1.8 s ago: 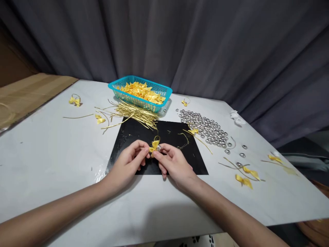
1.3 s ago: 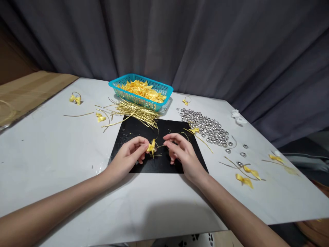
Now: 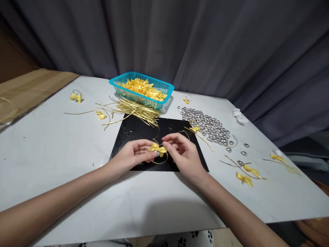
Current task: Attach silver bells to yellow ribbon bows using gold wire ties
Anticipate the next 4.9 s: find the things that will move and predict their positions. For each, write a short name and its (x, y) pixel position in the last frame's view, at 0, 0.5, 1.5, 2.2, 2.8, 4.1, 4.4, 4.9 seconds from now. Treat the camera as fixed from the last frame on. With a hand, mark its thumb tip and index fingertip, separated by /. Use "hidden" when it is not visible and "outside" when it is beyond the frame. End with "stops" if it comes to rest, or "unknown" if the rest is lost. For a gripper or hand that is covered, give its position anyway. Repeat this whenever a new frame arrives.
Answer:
left hand: (159, 154)/(159, 147) (162, 163)/(158, 158) (156, 147)/(156, 151) (154, 152)/(152, 150) (154, 145)/(153, 151) (156, 147)/(155, 150) (153, 143)/(153, 148) (158, 150)/(153, 139)
right hand: (163, 142)/(162, 141) (162, 142)/(161, 142) (164, 145)/(161, 148) (167, 145)/(166, 149) (163, 145)/(162, 142) (163, 141)/(161, 145) (158, 146)/(159, 151) (161, 142)/(160, 147)

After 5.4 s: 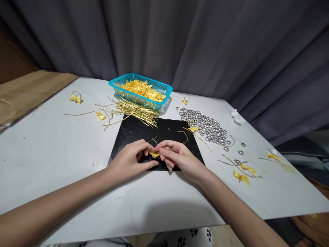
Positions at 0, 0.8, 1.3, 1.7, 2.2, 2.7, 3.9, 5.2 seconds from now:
yellow ribbon bow with silver bell and gold loop: (154, 154) (148, 144) (152, 153) (149, 149) (142, 149) (144, 153) (154, 158) (152, 157)
left hand: (158, 161)/(156, 156) (148, 137)/(148, 141) (156, 146)/(155, 152) (154, 143)/(154, 149) (147, 146)/(147, 147) (149, 150)/(145, 151) (158, 152)/(154, 155) (154, 150)/(152, 158)
right hand: (158, 150)/(154, 151) (162, 143)/(162, 147) (155, 150)/(154, 150) (160, 151)/(158, 150) (168, 145)/(166, 145) (146, 160)/(148, 159) (157, 153)/(160, 162) (155, 152)/(158, 159)

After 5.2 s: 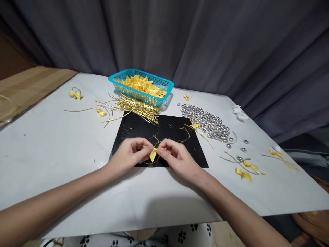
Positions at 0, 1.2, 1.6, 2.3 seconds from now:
yellow ribbon bow with silver bell and gold loop: (153, 154) (156, 140) (157, 143) (154, 143)
left hand: (156, 147)/(153, 154) (156, 140)/(154, 132) (157, 141)/(154, 144) (160, 148)/(156, 142)
right hand: (156, 148)/(159, 156) (161, 139)/(161, 144) (159, 140)/(160, 142) (159, 138)/(160, 141)

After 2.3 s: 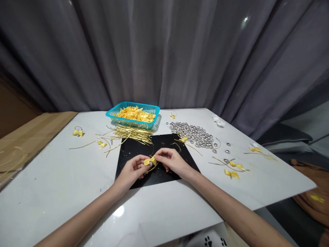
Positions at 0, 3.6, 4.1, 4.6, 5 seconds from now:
yellow ribbon bow with silver bell and gold loop: (151, 162) (168, 118) stops
yellow ribbon bow with silver bell and gold loop: (173, 116) (173, 116) (177, 111) (163, 119) (163, 117)
right hand: (153, 157)/(155, 159) (176, 108)/(176, 106) (176, 102)/(174, 106) (163, 90)/(165, 105) (167, 83)/(173, 101)

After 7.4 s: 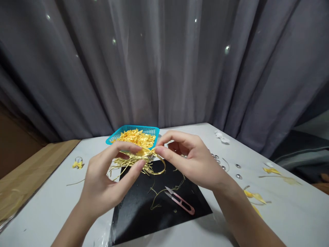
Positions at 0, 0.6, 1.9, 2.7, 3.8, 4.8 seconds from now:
yellow ribbon bow with silver bell and gold loop: (148, 153) (151, 149) (151, 147) (153, 144) (150, 146) (152, 158)
left hand: (138, 160)/(141, 153) (140, 153)/(133, 152) (142, 147)/(135, 147) (149, 154)/(147, 152) (143, 148)/(142, 153) (145, 151)/(145, 154)
right hand: (154, 148)/(157, 153) (156, 144)/(161, 148) (159, 146)/(158, 150) (161, 140)/(163, 145) (159, 144)/(159, 146) (147, 148)/(152, 155)

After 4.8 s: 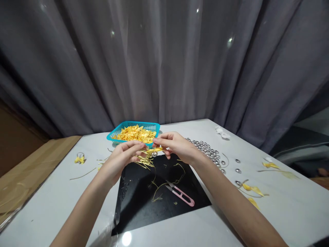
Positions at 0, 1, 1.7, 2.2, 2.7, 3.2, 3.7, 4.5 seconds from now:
yellow ribbon bow with silver bell and gold loop: (154, 151) (142, 160) (138, 164) (136, 164) (147, 158) (155, 160) (155, 154) (149, 153)
left hand: (147, 144)/(146, 147) (139, 145)/(138, 148) (134, 147)/(128, 151) (134, 147)/(128, 151) (140, 143)/(142, 147) (150, 153)/(148, 153) (142, 143)/(142, 148) (143, 145)/(145, 147)
right hand: (149, 141)/(154, 148) (146, 150)/(145, 152) (147, 144)/(150, 144) (142, 151)/(145, 148) (147, 140)/(148, 142) (153, 143)/(151, 144) (149, 144)/(150, 147) (149, 139)/(151, 143)

